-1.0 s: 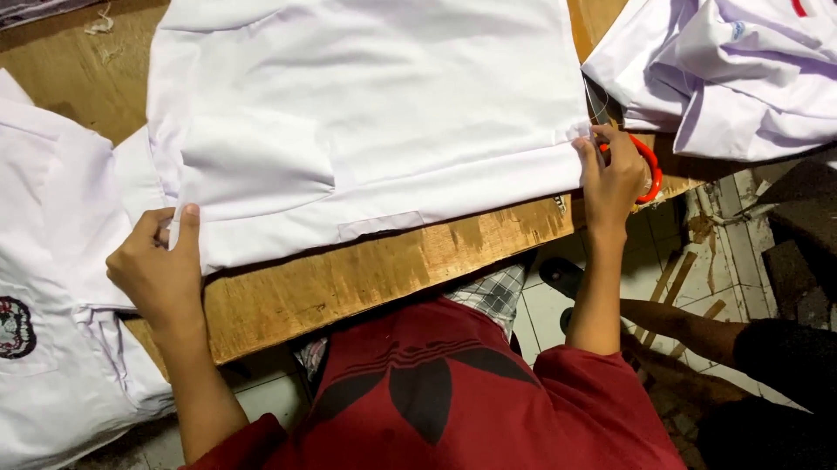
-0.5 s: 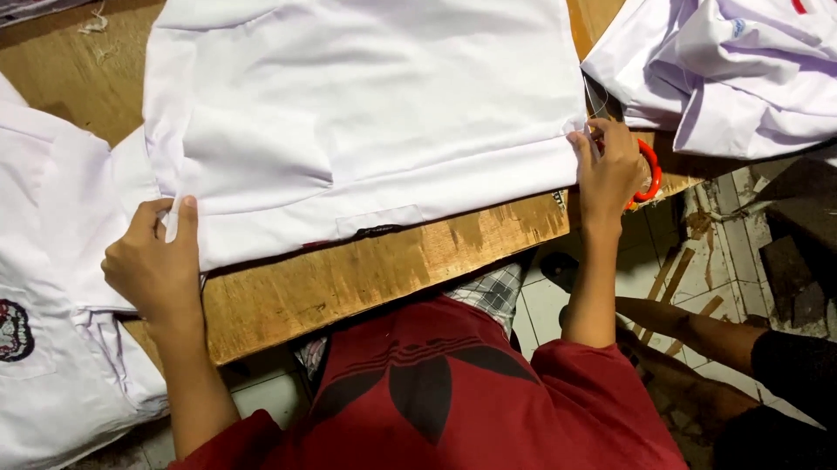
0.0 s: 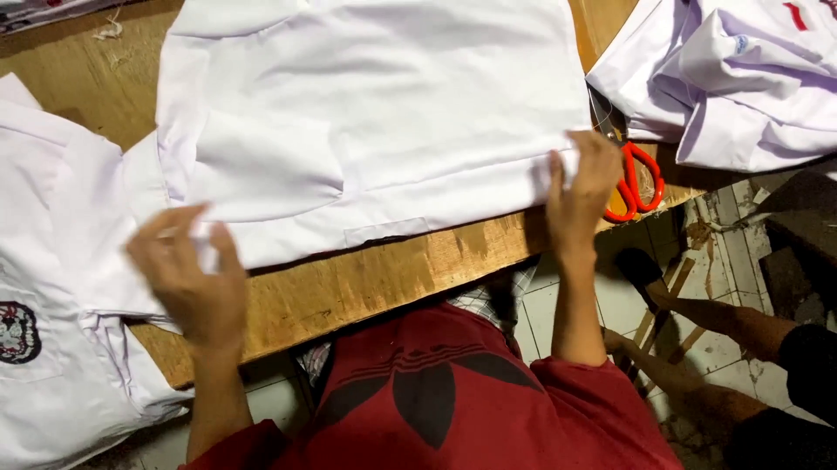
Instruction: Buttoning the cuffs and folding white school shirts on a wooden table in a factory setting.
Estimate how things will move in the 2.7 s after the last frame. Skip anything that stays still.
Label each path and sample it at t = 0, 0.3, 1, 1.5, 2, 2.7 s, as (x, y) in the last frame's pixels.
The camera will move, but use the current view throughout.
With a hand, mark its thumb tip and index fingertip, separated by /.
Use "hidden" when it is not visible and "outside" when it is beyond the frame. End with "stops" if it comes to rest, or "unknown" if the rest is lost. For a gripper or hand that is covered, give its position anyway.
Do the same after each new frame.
left hand: (224, 217)/(210, 206) (384, 232)/(375, 190) (385, 234)/(377, 192) (368, 245)/(377, 203) (181, 262)/(182, 254) (194, 269)/(192, 269)
right hand: (548, 150)/(562, 138) (380, 230)/(371, 187) (536, 178)/(553, 146) (387, 230)/(381, 187) (350, 250)/(348, 202) (426, 202)/(426, 152)

